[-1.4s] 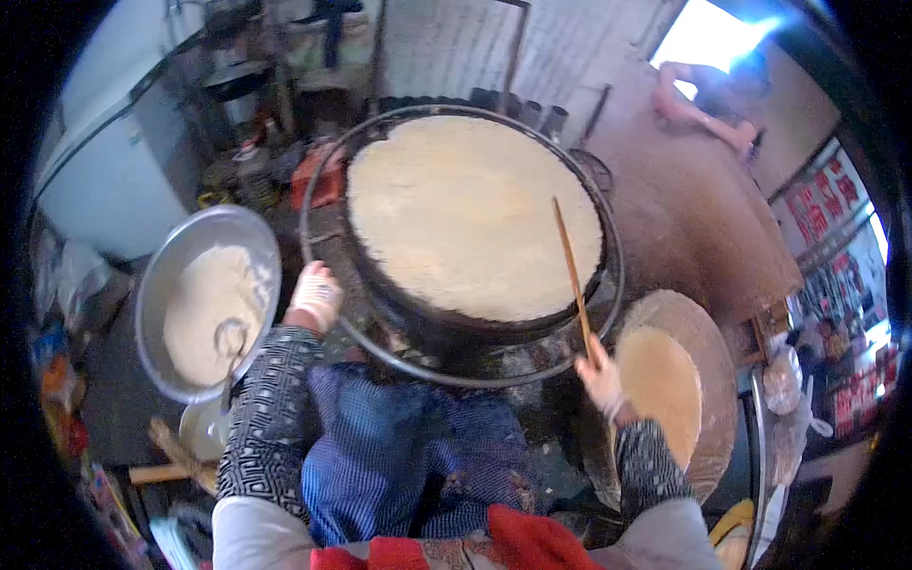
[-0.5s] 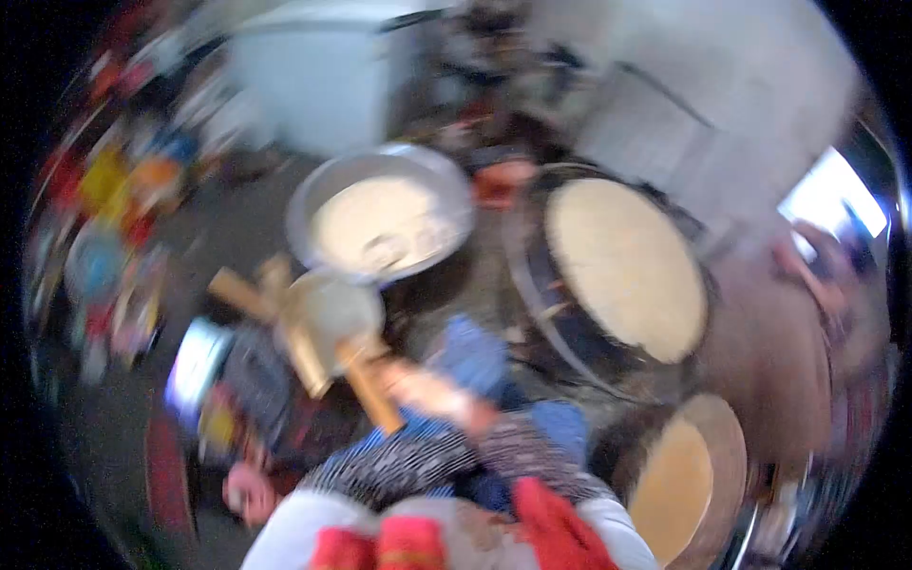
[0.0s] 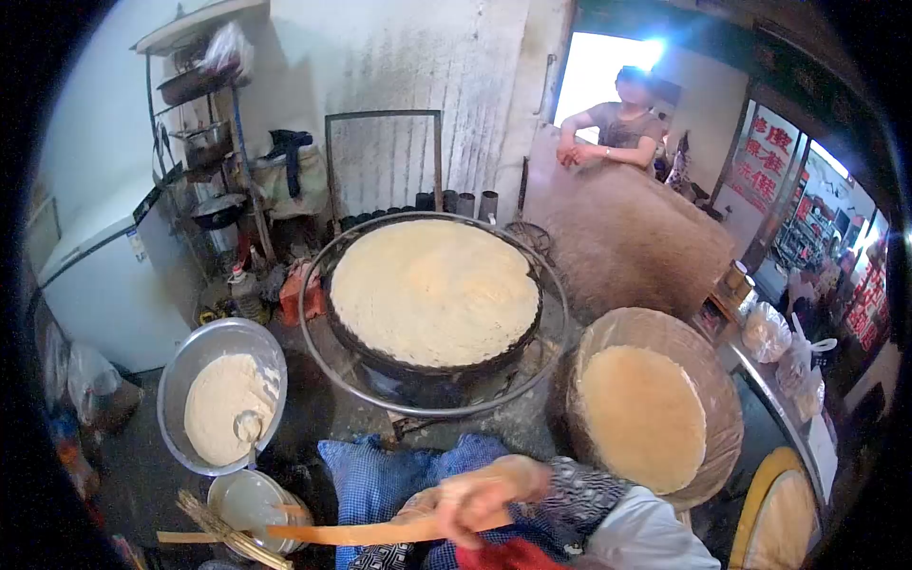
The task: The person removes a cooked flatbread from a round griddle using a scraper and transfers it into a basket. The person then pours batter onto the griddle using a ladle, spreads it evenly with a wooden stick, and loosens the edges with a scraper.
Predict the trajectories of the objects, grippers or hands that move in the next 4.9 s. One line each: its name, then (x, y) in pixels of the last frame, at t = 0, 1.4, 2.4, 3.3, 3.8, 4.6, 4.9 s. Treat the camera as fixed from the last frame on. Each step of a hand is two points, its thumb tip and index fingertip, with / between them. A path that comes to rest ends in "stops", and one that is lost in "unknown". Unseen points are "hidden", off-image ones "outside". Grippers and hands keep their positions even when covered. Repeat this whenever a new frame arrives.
long flat wooden stick: (388, 532) (501, 365) (528, 392) (533, 371) (415, 360) (471, 357) (447, 377)
left hand: (448, 497)/(446, 491) (491, 363)/(482, 324) (519, 394)/(514, 348) (527, 366)/(524, 328) (402, 357)/(383, 323) (456, 425)/(444, 419) (466, 458)/(459, 431)
right hand: (470, 529)/(485, 546) (535, 445)/(533, 431) (552, 492)/(556, 473) (544, 451)/(549, 440) (470, 431)/(466, 409) (503, 432)/(507, 412) (513, 463)/(509, 442)

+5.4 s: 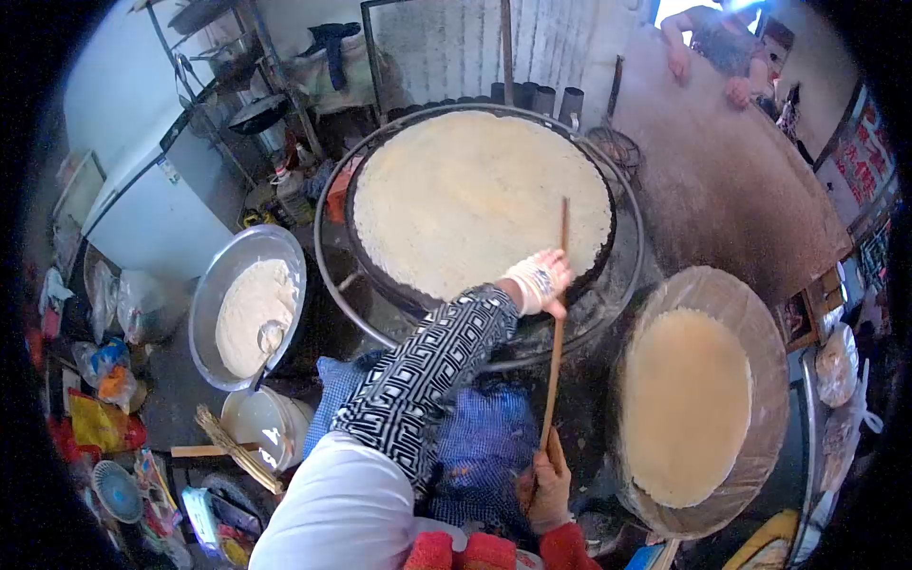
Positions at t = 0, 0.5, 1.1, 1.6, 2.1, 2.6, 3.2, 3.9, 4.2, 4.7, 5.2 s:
long flat wooden stick: (557, 342) (425, 280) (542, 309) (450, 264) (446, 334) (531, 366) (454, 297) (450, 329) (580, 329) (477, 271) (501, 324)
left hand: (557, 319)/(567, 269) (417, 260)/(407, 217) (528, 305)/(539, 245) (442, 246)/(438, 206) (441, 350)/(427, 278) (528, 363)/(531, 306) (383, 347)/(372, 331) (466, 370)/(453, 315) (578, 331)/(592, 280) (470, 273)/(470, 222) (495, 346)/(498, 277)
right hand: (540, 456)/(550, 434) (456, 379)/(461, 351) (517, 448)/(541, 426) (472, 360)/(475, 340) (506, 466)/(520, 446) (542, 499)/(542, 475) (492, 421)/(501, 393) (505, 468)/(516, 436) (556, 445)/(571, 427) (496, 378)/(497, 357) (510, 473)/(535, 446)

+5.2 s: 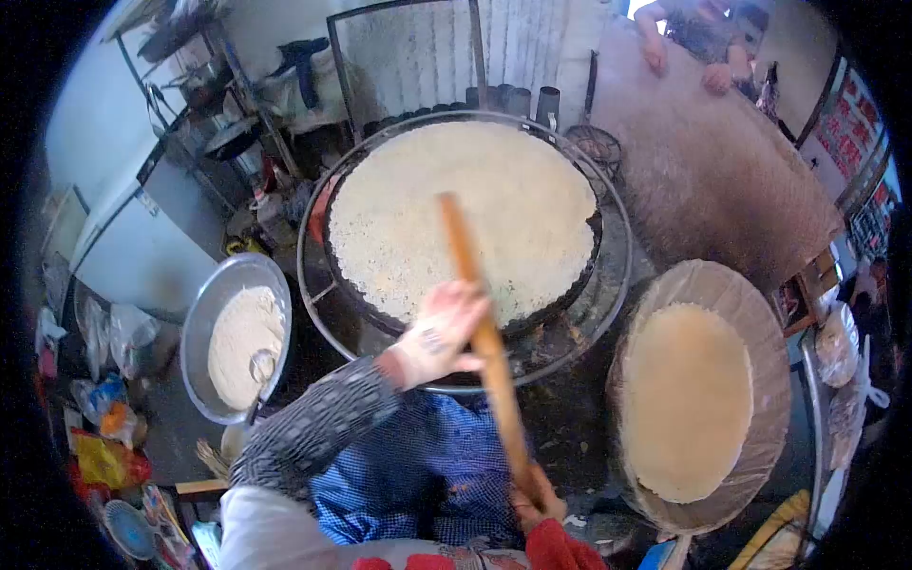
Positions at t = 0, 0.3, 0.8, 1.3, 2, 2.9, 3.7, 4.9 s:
long flat wooden stick: (489, 345) (541, 340) (386, 359) (496, 254) (551, 368) (396, 366) (410, 331) (425, 400)
left hand: (484, 369)/(481, 298) (535, 335)/(542, 285) (380, 362)/(360, 303) (373, 376)/(363, 357) (550, 378)/(563, 319) (389, 370)/(363, 308) (393, 302)/(382, 250) (365, 376)/(346, 345)
right hand: (511, 491)/(534, 462) (535, 462)/(546, 440) (445, 466)/(451, 437) (520, 364)/(536, 337) (544, 516)/(567, 490) (466, 482)/(472, 447) (441, 417)/(448, 388) (498, 509)/(499, 479)

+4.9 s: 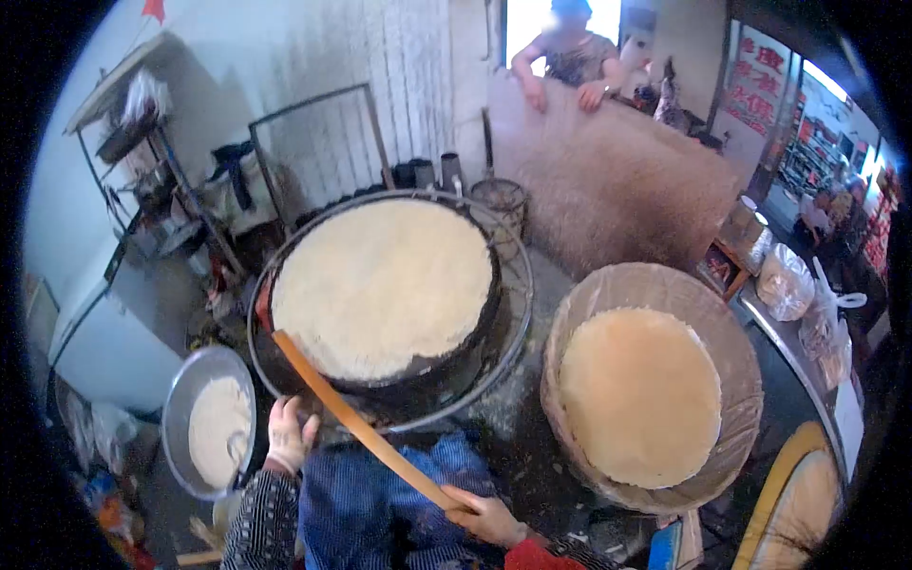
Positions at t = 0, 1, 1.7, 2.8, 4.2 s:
long flat wooden stick: (362, 430) (485, 385) (349, 392) (287, 503) (274, 549)
left hand: (314, 422)/(295, 398) (461, 382)/(462, 328) (322, 374)/(306, 342) (411, 511)/(405, 501) outside
right hand: (448, 517)/(446, 493) (491, 511)/(510, 491) (397, 452)/(401, 428) (344, 538)/(333, 513) outside

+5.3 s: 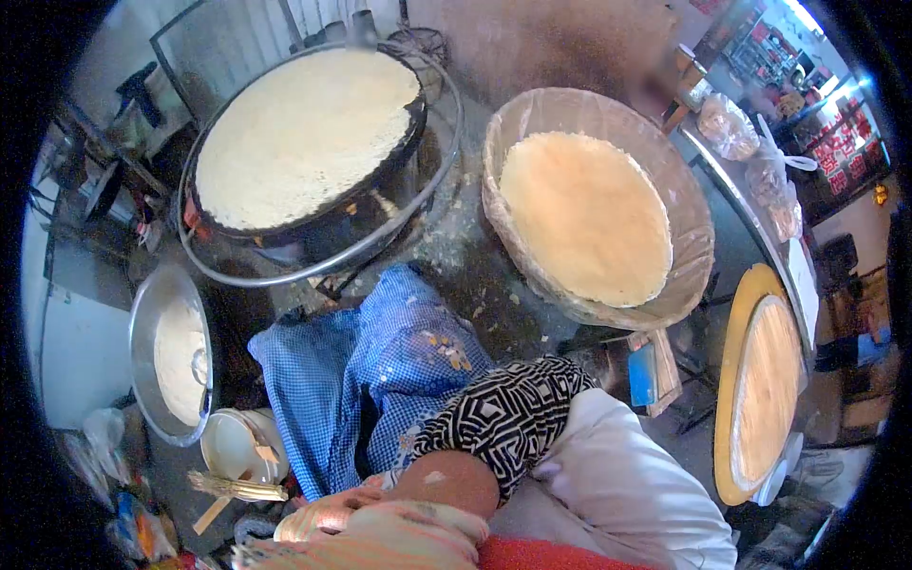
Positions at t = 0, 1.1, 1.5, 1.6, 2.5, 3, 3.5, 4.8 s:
blue scraper: (641, 376) (638, 357) (533, 327) (432, 329) (309, 216) (287, 213) stops

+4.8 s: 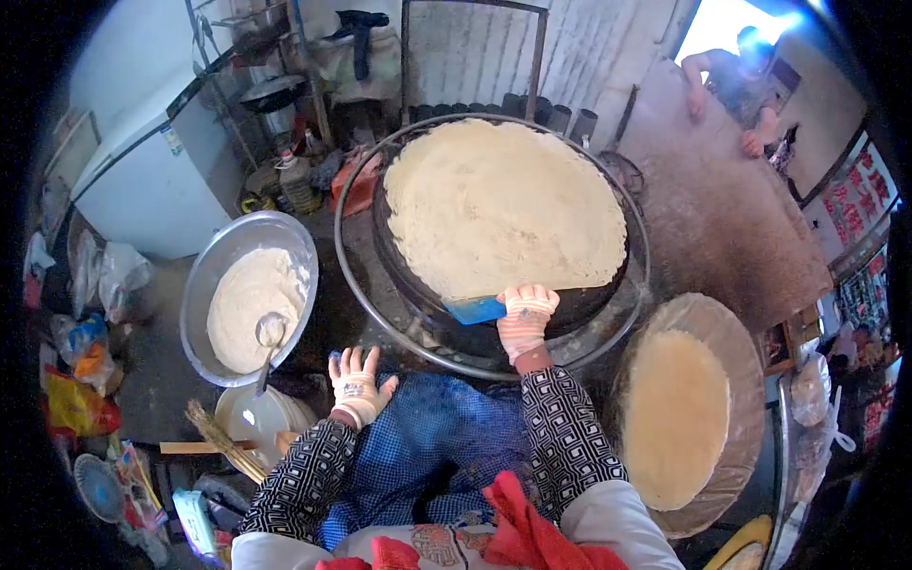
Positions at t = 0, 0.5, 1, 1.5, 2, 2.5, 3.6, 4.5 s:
blue scraper: (477, 308) (445, 286) (434, 266) (409, 250) (422, 241) (420, 241) (427, 226) (423, 208)
left hand: (395, 384)/(373, 350) (392, 378)/(373, 343) (353, 300)/(361, 280) (530, 441)/(540, 417) (381, 403)/(376, 377) (347, 340)/(340, 326) (378, 326)/(376, 312) (422, 389)/(418, 370)
right hand: (502, 302)/(502, 301) (474, 293)/(473, 284) (464, 279)/(458, 263) (436, 260)/(433, 246) (447, 254)/(447, 245) (450, 253)/(447, 249) (449, 234)/(452, 222) (447, 220)/(450, 210)

